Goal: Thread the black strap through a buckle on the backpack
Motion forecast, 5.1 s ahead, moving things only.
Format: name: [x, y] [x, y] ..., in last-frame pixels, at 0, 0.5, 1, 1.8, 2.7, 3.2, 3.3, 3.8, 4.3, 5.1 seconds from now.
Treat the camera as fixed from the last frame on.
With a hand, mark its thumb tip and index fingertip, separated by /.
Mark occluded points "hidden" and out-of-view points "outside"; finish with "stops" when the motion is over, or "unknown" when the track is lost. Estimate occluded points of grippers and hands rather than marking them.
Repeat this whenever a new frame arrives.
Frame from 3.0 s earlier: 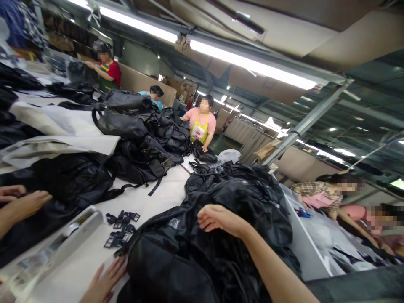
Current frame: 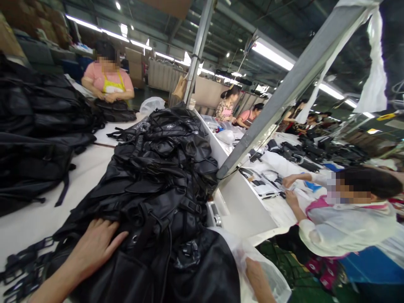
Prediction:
black backpack: [125, 257] [120, 264] [117, 264] outside outside outside outside [69, 250] [92, 236] [92, 213]
translucent plastic bag: [256, 269] [247, 262] [266, 279] [103, 258] [96, 283] [88, 289] [104, 282] [106, 274] [98, 270] [124, 239]
left hand: [127, 233]/[122, 227] [126, 233]/[121, 235] [126, 232]/[122, 235] [91, 296]/[106, 275] outside/[56, 269] [124, 286]/[127, 249] [134, 289]/[132, 246] [135, 290]/[132, 249] [129, 279]/[134, 237] unknown
right hand: [239, 257]/[240, 267] [244, 266]/[244, 273] [293, 264]/[293, 259] [127, 222]/[126, 217] [142, 230]/[149, 232] [133, 241]/[140, 246] [126, 227]/[125, 235] [131, 202]/[126, 195] [134, 204]/[125, 202] [143, 189]/[125, 190]

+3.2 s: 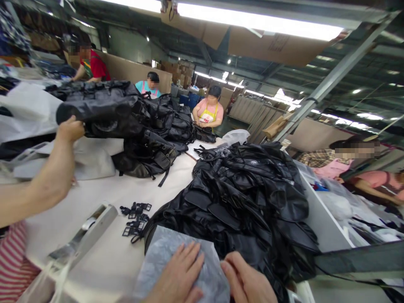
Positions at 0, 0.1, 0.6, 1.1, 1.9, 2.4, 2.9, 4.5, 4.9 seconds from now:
black backpack: [199, 234] [199, 234] [198, 233] [203, 231] [214, 215] [213, 217] [208, 222] [195, 253] [195, 253]
translucent plastic bag: [183, 269] [185, 273] [186, 267] [187, 259] [203, 248] [211, 243] hidden hidden hidden
black plastic buckle: hidden hidden hidden hidden hidden hidden hidden [129, 240] [145, 267]
left hand: [198, 295]/[206, 260] outside/[209, 261] outside/[207, 263] [205, 293]/[214, 254] unknown
right hand: [223, 261]/[222, 270] [221, 243]/[216, 248] [215, 217]/[211, 207] [214, 220]/[206, 212] [232, 213]/[214, 203] [234, 208]/[215, 199] [239, 214]/[219, 201] [219, 256]/[210, 256] [203, 244]/[204, 227]

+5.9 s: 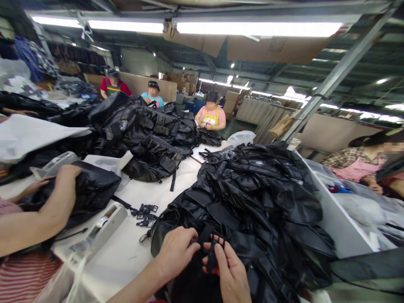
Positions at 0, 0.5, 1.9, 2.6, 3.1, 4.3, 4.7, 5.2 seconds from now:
black backpack: [202, 242] [203, 247] [199, 252] [196, 256] [200, 257] [200, 260] stops
black plastic buckle: [216, 244] [225, 240] [198, 263] [186, 266] [189, 261] [185, 259] [183, 259] [182, 262]
left hand: [195, 245]/[197, 245] [191, 262]/[194, 255] [188, 278]/[194, 278] [173, 278]/[176, 285] [166, 284]/[157, 295] [171, 283]/[169, 286] [170, 284]/[167, 285] [169, 284]/[163, 285]
right hand: [217, 243]/[211, 238] [223, 245]/[218, 237] [193, 267]/[189, 263] [189, 267]/[190, 266] [188, 271]/[189, 259] [182, 267]/[182, 258] [182, 270]/[182, 260] [180, 272]/[180, 260]

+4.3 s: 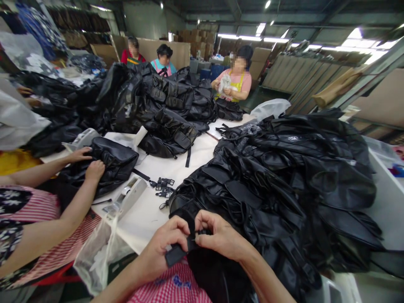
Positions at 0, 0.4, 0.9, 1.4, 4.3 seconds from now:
black backpack: [218, 236] [218, 235] [219, 238] [220, 239] [215, 225]
black plastic buckle: [201, 233] [200, 233] [199, 235] [198, 237] [210, 241]
left hand: [188, 252]/[186, 254] [187, 252]/[184, 254] [186, 253]/[180, 253] [191, 245]/[191, 254] [205, 244]/[207, 247]
right hand: [198, 240]/[198, 232] [199, 242]/[198, 233] [197, 244]/[197, 233] [199, 242]/[196, 236] [211, 248]/[216, 247]

